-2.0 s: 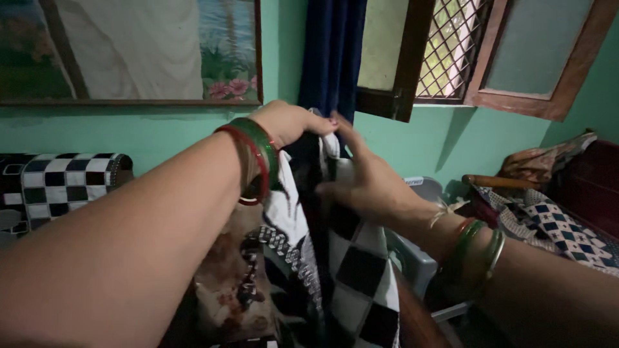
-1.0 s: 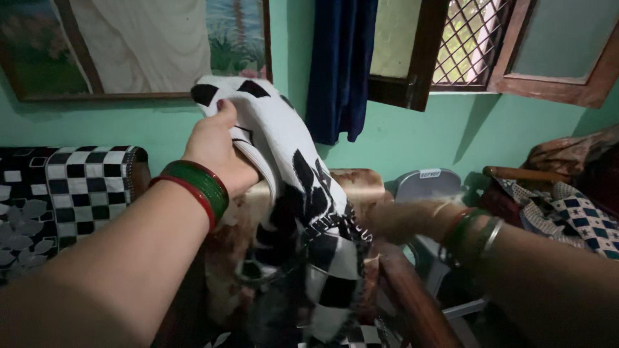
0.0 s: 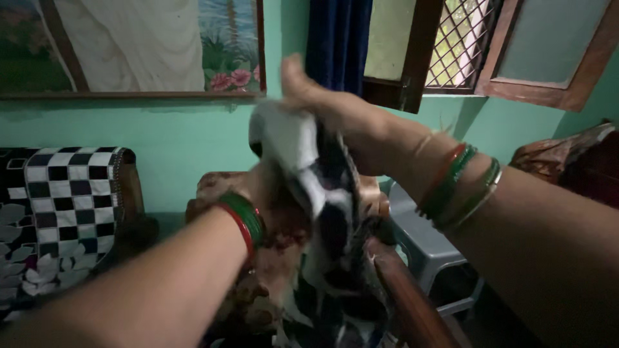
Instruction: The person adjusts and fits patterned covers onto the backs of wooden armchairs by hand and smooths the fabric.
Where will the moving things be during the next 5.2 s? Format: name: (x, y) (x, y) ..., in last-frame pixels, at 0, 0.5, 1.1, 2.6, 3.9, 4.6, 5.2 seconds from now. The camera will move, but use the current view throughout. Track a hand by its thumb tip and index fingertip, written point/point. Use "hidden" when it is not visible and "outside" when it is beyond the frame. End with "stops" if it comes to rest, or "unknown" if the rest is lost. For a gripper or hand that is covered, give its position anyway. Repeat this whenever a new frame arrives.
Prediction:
black-and-white patterned chair cover: (327, 222) (306, 243) (361, 219) (337, 188) (327, 199) (326, 211) (283, 238)
left hand: (283, 138)/(314, 152) (241, 139)/(270, 150) (310, 150)/(317, 155) (292, 88)/(308, 93) (290, 87)/(306, 96) (280, 97)/(296, 105) (241, 114)/(258, 120)
right hand: (302, 77)/(261, 124) (339, 161)/(336, 176) (349, 55)/(347, 43) (356, 106)/(355, 102) (370, 81)/(365, 85) (355, 94)/(348, 98) (345, 130)/(344, 133)

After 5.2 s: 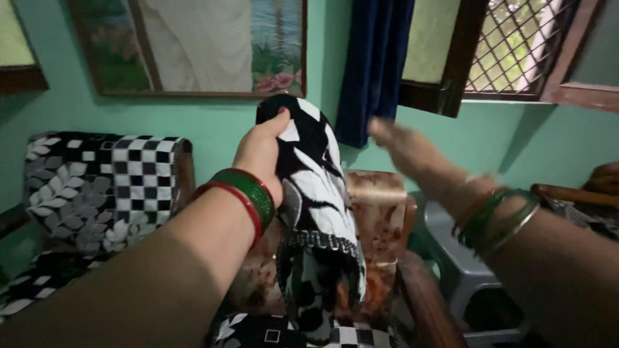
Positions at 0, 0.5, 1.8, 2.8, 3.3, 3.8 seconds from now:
black-and-white patterned chair cover: (314, 213) (294, 203) (287, 216) (270, 203) (272, 207) (270, 209)
left hand: (287, 109)/(300, 114) (245, 99)/(261, 107) (229, 109)/(244, 114) (227, 115)/(242, 121) (231, 123)/(243, 130) (236, 126)/(248, 129)
right hand: (374, 125)/(376, 129) (344, 191)/(342, 185) (308, 168)/(316, 165) (297, 115)/(316, 105) (326, 164)/(337, 155) (293, 199)/(302, 179)

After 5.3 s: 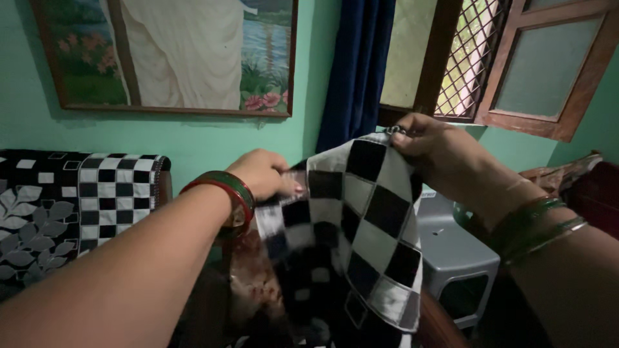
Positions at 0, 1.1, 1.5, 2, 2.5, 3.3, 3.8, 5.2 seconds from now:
black-and-white patterned chair cover: (343, 242) (343, 222) (336, 232) (320, 245) (308, 261) (304, 234) (314, 283) (318, 230)
left hand: (301, 193)/(286, 177) (289, 147)/(281, 128) (242, 149)/(247, 139) (241, 149)/(231, 148) (330, 176)/(327, 175) (238, 140)/(236, 118) (222, 224)/(216, 207) (261, 159)/(259, 162)
right hand: (396, 135)/(397, 134) (434, 105)/(428, 84) (438, 99)/(435, 78) (409, 144)/(415, 131) (321, 180)/(318, 162) (434, 170)/(430, 164) (448, 210)/(455, 211) (383, 167)/(382, 172)

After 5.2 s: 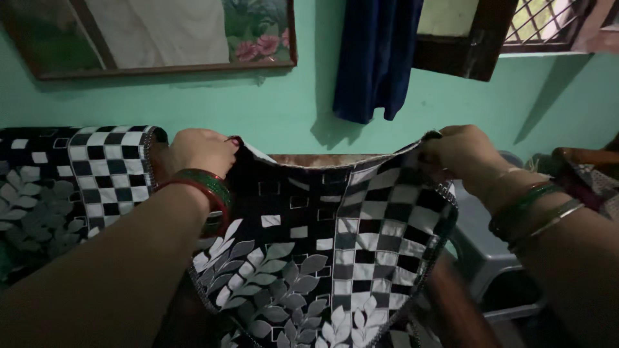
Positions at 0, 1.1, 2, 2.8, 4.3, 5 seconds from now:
black-and-white patterned chair cover: (319, 246) (322, 216) (321, 225) stops
left hand: (233, 140)/(231, 144) (257, 114)/(249, 127) (288, 178)/(288, 169) (290, 177)/(290, 170) (319, 184)/(319, 171) (297, 184)/(289, 168)
right hand: (425, 145)/(424, 151) (415, 124)/(414, 131) (366, 172)/(371, 172) (354, 178)/(358, 172) (391, 174)/(397, 173) (355, 178)/(358, 168)

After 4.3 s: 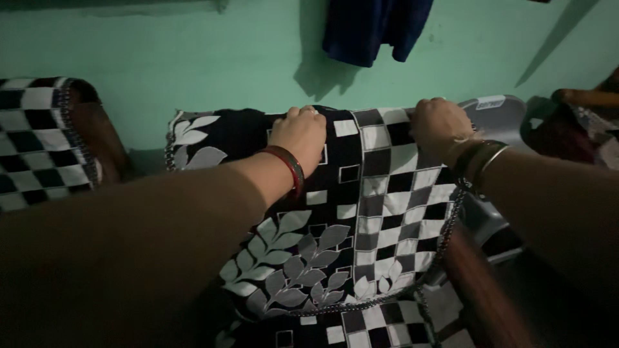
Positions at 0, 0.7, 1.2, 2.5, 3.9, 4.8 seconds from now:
left hand: (317, 148)/(316, 129) (285, 151)/(270, 126) (256, 106)/(255, 95) (244, 131)/(236, 122) (315, 141)/(316, 133) (255, 139)/(244, 130)
right hand: (415, 128)/(422, 126) (367, 137)/(369, 121) (351, 107)/(352, 103) (317, 125)/(322, 117) (422, 135)/(419, 130) (371, 130)/(375, 127)

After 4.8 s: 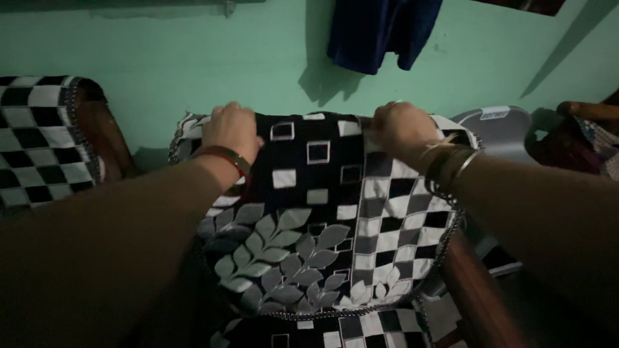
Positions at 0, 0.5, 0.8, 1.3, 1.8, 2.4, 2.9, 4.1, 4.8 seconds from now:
black-and-white patterned chair cover: (324, 211) (322, 206) (321, 204) (321, 206) (320, 210) (325, 209) (327, 205) (346, 248) (374, 316)
left hand: (259, 139)/(248, 131) (230, 141)/(219, 130) (222, 131)/(222, 127) (258, 173)/(253, 129) (264, 170)/(261, 147) (261, 148)/(264, 134) (263, 117)/(256, 101) (333, 133)/(319, 97) (326, 210)/(304, 163)
right hand: (374, 135)/(378, 132) (313, 152)/(313, 133) (314, 139)/(316, 132) (323, 153)/(329, 117) (362, 169)/(352, 132) (386, 146)/(387, 136) (395, 94)/(395, 98) (410, 88)/(406, 67) outside

